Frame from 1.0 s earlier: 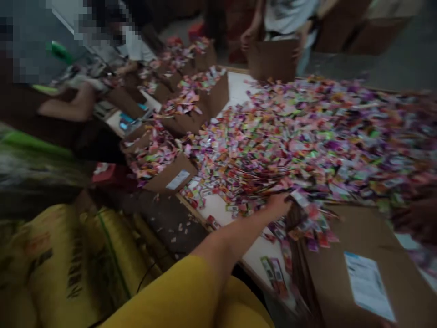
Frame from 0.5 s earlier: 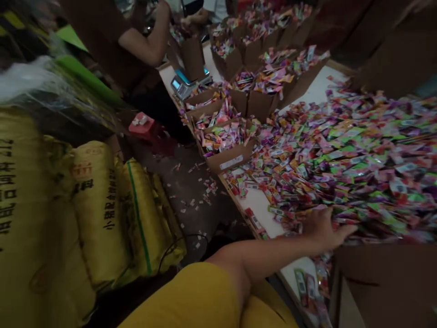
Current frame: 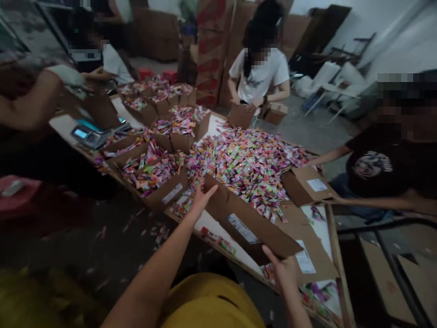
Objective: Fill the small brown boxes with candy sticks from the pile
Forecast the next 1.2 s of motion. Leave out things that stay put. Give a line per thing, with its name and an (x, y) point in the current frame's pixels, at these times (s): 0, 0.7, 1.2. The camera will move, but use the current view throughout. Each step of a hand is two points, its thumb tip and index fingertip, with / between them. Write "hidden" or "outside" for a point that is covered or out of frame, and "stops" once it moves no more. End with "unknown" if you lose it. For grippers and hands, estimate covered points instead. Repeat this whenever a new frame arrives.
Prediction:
small brown cardboard box with white label: (247, 226) (237, 226) (239, 229)
left hand: (215, 185)/(208, 183) (212, 206)/(211, 194) (221, 217)/(222, 204)

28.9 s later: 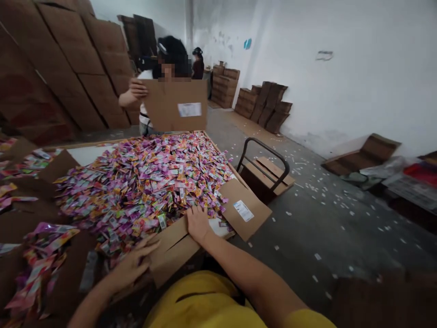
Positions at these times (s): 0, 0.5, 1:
small brown cardboard box with folded flaps: (171, 251) (185, 230) (186, 227)
flat brown cardboard box with white label: (242, 209) (240, 176) (239, 152)
left hand: (156, 256)/(165, 241) (187, 258)/(183, 235) (184, 251)/(184, 227)

